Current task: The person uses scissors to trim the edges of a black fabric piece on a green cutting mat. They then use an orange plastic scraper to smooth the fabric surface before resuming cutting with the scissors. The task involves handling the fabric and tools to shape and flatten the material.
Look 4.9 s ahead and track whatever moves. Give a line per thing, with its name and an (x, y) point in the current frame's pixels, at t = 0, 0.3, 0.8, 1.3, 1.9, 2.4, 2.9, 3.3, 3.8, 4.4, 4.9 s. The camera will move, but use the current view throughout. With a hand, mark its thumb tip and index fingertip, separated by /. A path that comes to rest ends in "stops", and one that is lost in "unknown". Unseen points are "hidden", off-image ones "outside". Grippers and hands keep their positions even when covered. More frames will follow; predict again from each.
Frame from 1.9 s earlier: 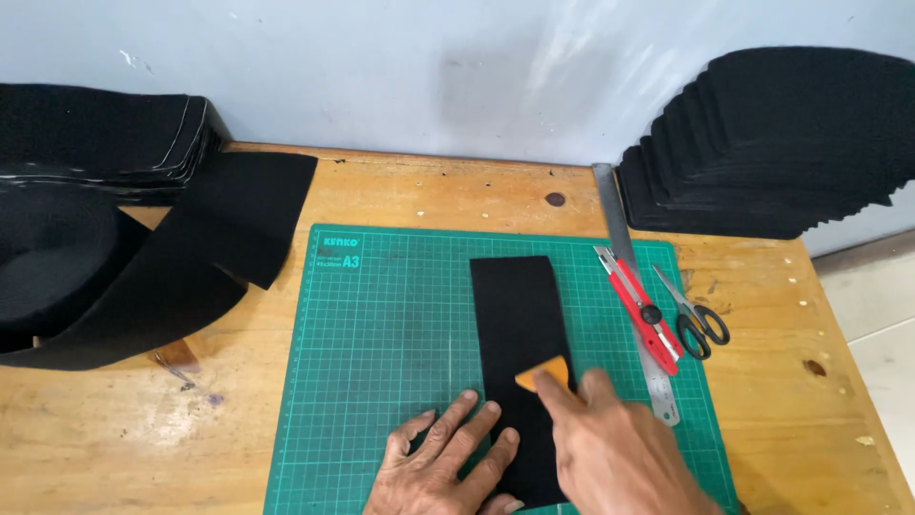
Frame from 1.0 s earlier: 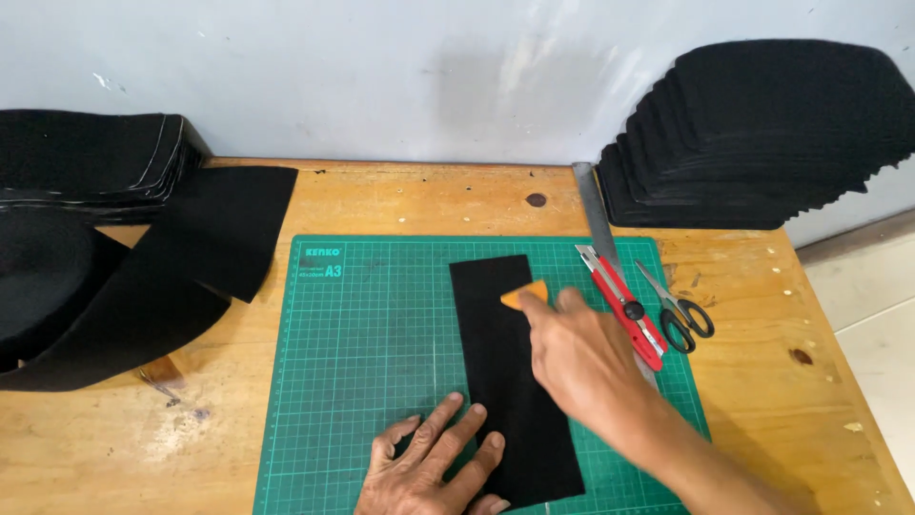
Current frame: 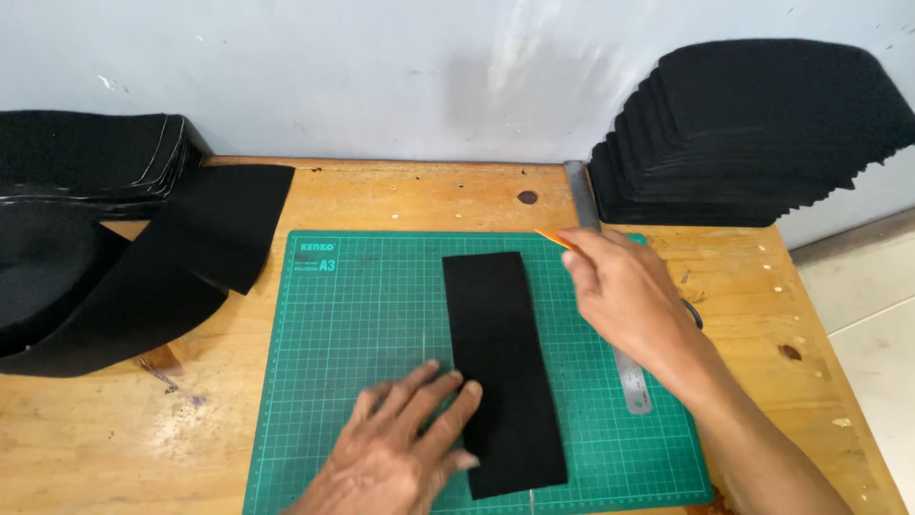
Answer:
black rectangular fabric piece: (500, 366) (501, 364) (448, 367) (488, 350) (471, 348) stops
orange plastic scraper: (558, 240) (645, 279) (617, 301) (527, 382) (513, 262) (476, 232) (494, 312) (496, 285) (454, 231) (448, 253) (458, 338)
left hand: (475, 458)/(473, 386) (486, 378)/(503, 314) (434, 466)/(415, 385) (516, 488)/(493, 415) (508, 497)/(488, 414) (504, 497)/(483, 420) (464, 450)/(484, 424) (466, 443)/(483, 423) (470, 441)/(481, 428) (465, 440)/(471, 435) (457, 451)/(472, 434)
right hand: (572, 255)/(558, 233) (656, 304)/(644, 272) (630, 324)/(614, 294) (548, 421)/(520, 379) (533, 268)/(517, 267) (496, 242)/(494, 251) (501, 339)/(485, 311) (510, 304)/(476, 287) (467, 241)/(453, 230) (463, 275)/(443, 252) (472, 373)/(446, 343)

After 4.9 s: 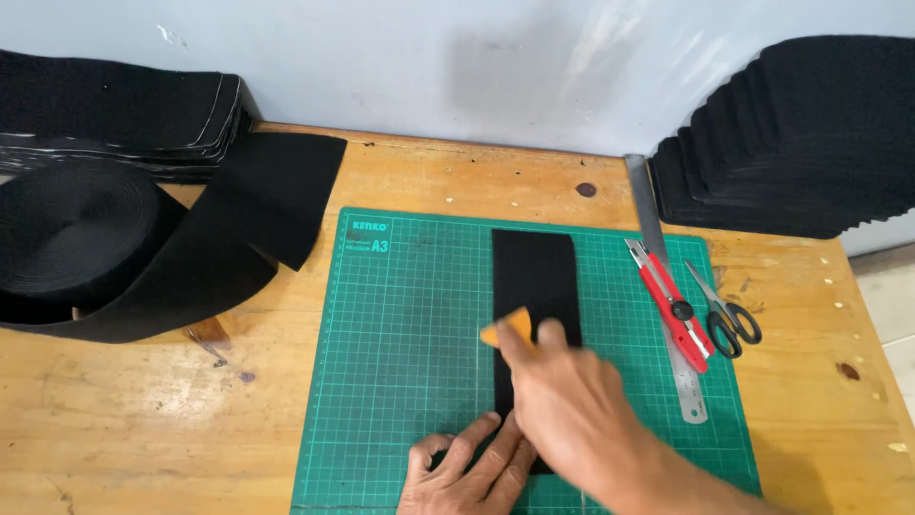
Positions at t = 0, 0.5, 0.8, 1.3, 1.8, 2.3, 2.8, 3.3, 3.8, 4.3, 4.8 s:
black rectangular fabric piece: (538, 322) (538, 322) (538, 322) (538, 322) (538, 322) (550, 363) (535, 327) (315, 257) (377, 254) (544, 356) (544, 356)
orange plastic scraper: (510, 330) (550, 385) (530, 245) (565, 341) (586, 397) (573, 210) (642, 268) (821, 316) (793, 359) (719, 329) (717, 281)
left hand: (517, 448)/(532, 432) (518, 444)/(533, 424) (520, 447)/(534, 429) (522, 446)/(538, 428) (515, 441)/(536, 426) (558, 495)/(525, 445) (473, 425)/(468, 417) (269, 363)/(259, 350) (322, 375)/(294, 352) (533, 408)/(504, 330) (625, 340)/(588, 370)
right hand: (524, 368)/(497, 334) (567, 444)/(540, 386) (537, 266)/(519, 243) (569, 375)/(544, 342) (604, 453)/(573, 395) (585, 219)/(569, 204) (636, 292)/(642, 317) (813, 335)/(814, 293) (764, 373)/(796, 341) (672, 346)/(702, 313) (674, 303)/(706, 274)

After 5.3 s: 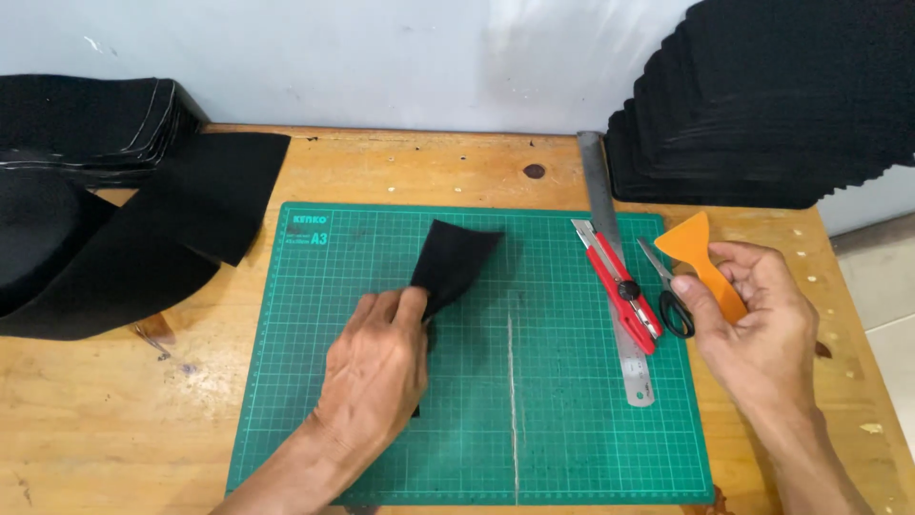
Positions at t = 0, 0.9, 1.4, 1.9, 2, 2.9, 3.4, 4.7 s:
black rectangular fabric piece: (436, 289) (243, 276) (399, 291) (475, 303) (473, 323) (430, 335) (419, 343) (403, 355)
orange plastic scraper: (703, 265) (772, 273) (756, 289) (744, 310) stops
black-handled scissors: (669, 290) (669, 290) (669, 290) (669, 290) (669, 290) (671, 287) (667, 292) (490, 319)
left hand: (410, 321)/(416, 318) (258, 305)/(242, 273) (375, 287)/(372, 233) (445, 290)/(479, 259) (455, 316)/(483, 278) (476, 271)/(471, 273) (454, 268)/(454, 255) (449, 263)/(440, 259)
right hand: (682, 281)/(712, 250) (760, 285)/(794, 265) (751, 308)/(773, 277) (581, 299)/(592, 259) (561, 297)/(561, 275) (681, 288)/(682, 291) (671, 324)/(691, 314) (491, 337)/(508, 365)

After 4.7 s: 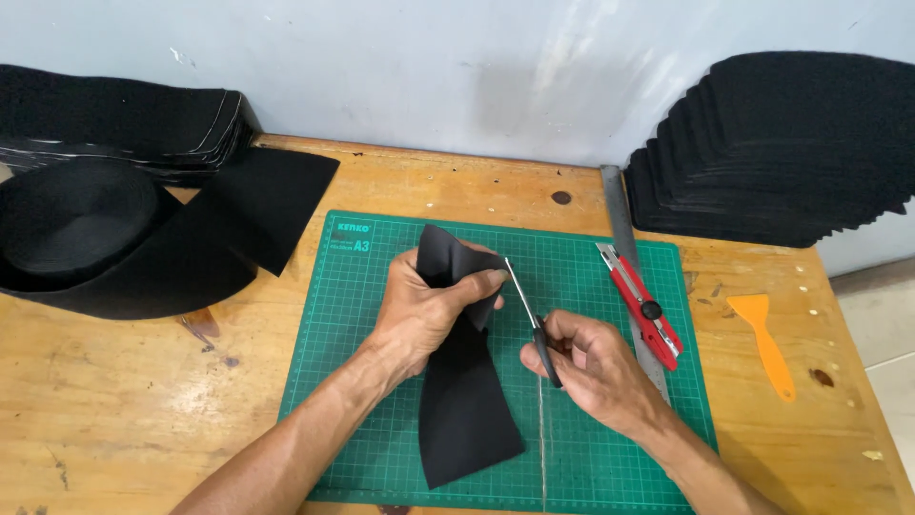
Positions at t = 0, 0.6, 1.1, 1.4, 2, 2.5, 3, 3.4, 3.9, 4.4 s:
black rectangular fabric piece: (460, 355) (415, 356) (430, 369) (431, 377) (444, 364) (399, 313) (402, 321) (403, 322) (407, 329) (411, 334)
black-handled scissors: (536, 328) (552, 342) (564, 299) (556, 295) (557, 299) (557, 336) (539, 343) stops
left hand: (504, 273)/(494, 269) (492, 303)/(472, 289) (504, 339)/(478, 290) (482, 320)/(482, 301) (513, 331)/(501, 300) (461, 273)/(421, 247) (468, 280)/(430, 254) (469, 284)/(431, 258) (476, 289)/(443, 266) (479, 295)/(444, 272)
right hand: (534, 346)/(550, 372) (548, 362)/(551, 377) (547, 333)/(555, 299) (537, 329)/(554, 292) (532, 332)/(560, 295) (549, 366)/(544, 375) (530, 366)/(538, 385) stops

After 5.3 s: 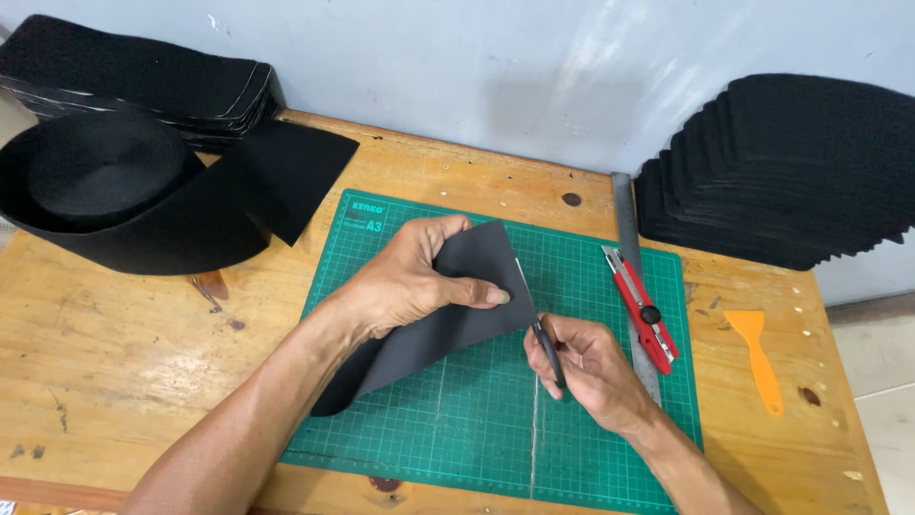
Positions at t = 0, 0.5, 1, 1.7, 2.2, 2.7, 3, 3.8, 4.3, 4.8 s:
black rectangular fabric piece: (433, 326) (437, 336) (440, 336) (444, 349) (445, 350) (451, 362) (502, 324) (487, 295) (513, 231) (472, 230)
black-handled scissors: (540, 329) (544, 329) (547, 331) (544, 322) (542, 319) (581, 295) (633, 271) (582, 287) (567, 290) (568, 320)
left hand: (503, 298)/(486, 271) (510, 289)/(503, 286) (511, 292)/(503, 288) (519, 311)/(510, 305) (520, 313)/(511, 308) (533, 329)/(525, 301) (526, 312)/(530, 285) (480, 287)/(478, 230) (512, 279)/(486, 233) (494, 244)/(477, 212)
right hand: (533, 353)/(536, 373) (532, 349)/(538, 370) (534, 353)/(541, 368) (540, 338)/(546, 366) (533, 332)/(547, 367) (553, 316)/(568, 302) (597, 284)/(604, 283) (564, 313)/(595, 281) (556, 319)/(562, 301) (558, 344)/(560, 355)

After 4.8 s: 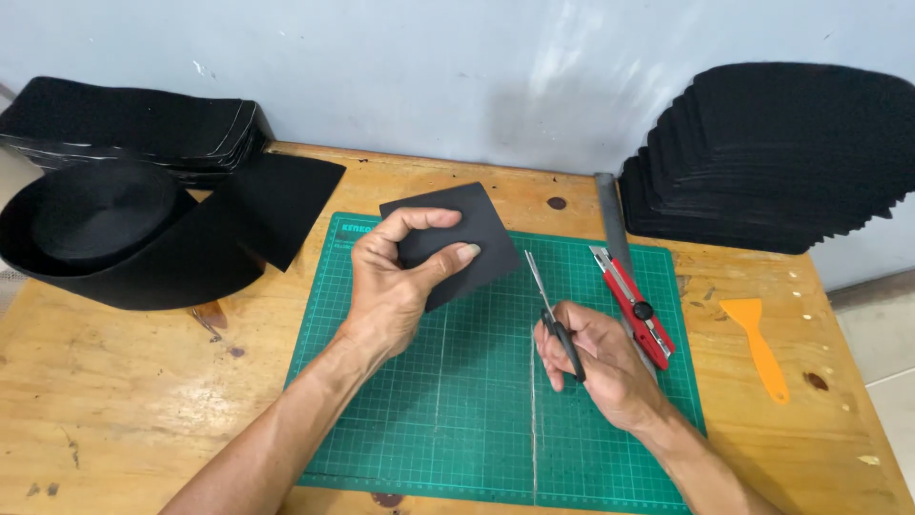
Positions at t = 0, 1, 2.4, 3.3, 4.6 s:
black rectangular fabric piece: (450, 240) (454, 237) (462, 247) (473, 254) (481, 262)
black-handled scissors: (553, 320) (544, 323) (547, 325) (553, 324) (573, 314)
left hand: (473, 252)/(454, 222) (480, 264)/(462, 220) (487, 273)/(471, 227) (499, 285)/(482, 223) (487, 271)/(478, 226)
right hand: (545, 345)/(548, 356) (536, 347)/(543, 363) (540, 348)/(544, 364) (535, 344)/(543, 356) (545, 346)/(565, 329)

